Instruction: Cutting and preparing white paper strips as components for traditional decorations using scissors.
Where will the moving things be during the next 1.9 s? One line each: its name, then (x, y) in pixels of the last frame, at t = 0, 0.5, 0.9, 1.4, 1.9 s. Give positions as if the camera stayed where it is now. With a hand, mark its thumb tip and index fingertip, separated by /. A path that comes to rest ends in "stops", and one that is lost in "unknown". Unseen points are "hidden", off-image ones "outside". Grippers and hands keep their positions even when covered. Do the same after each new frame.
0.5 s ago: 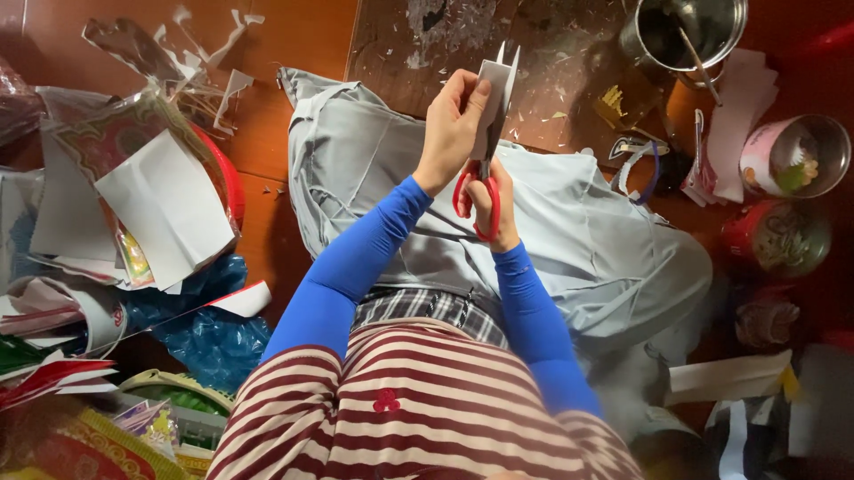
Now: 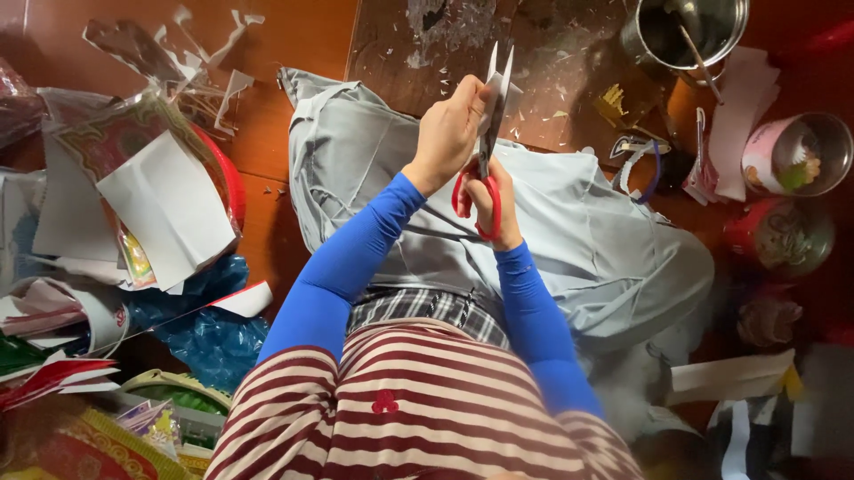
folded white paper strip: (500, 97) (505, 117) (499, 122) (491, 144) (493, 140)
left hand: (486, 94)/(482, 98) (494, 107)/(487, 117) (486, 112)/(484, 117) (490, 115)/(489, 119) (493, 116)/(494, 120)
right hand: (472, 180)/(466, 171) (474, 175)/(472, 161) (481, 178)/(477, 168) (474, 166)/(471, 160) (475, 179)/(481, 151)

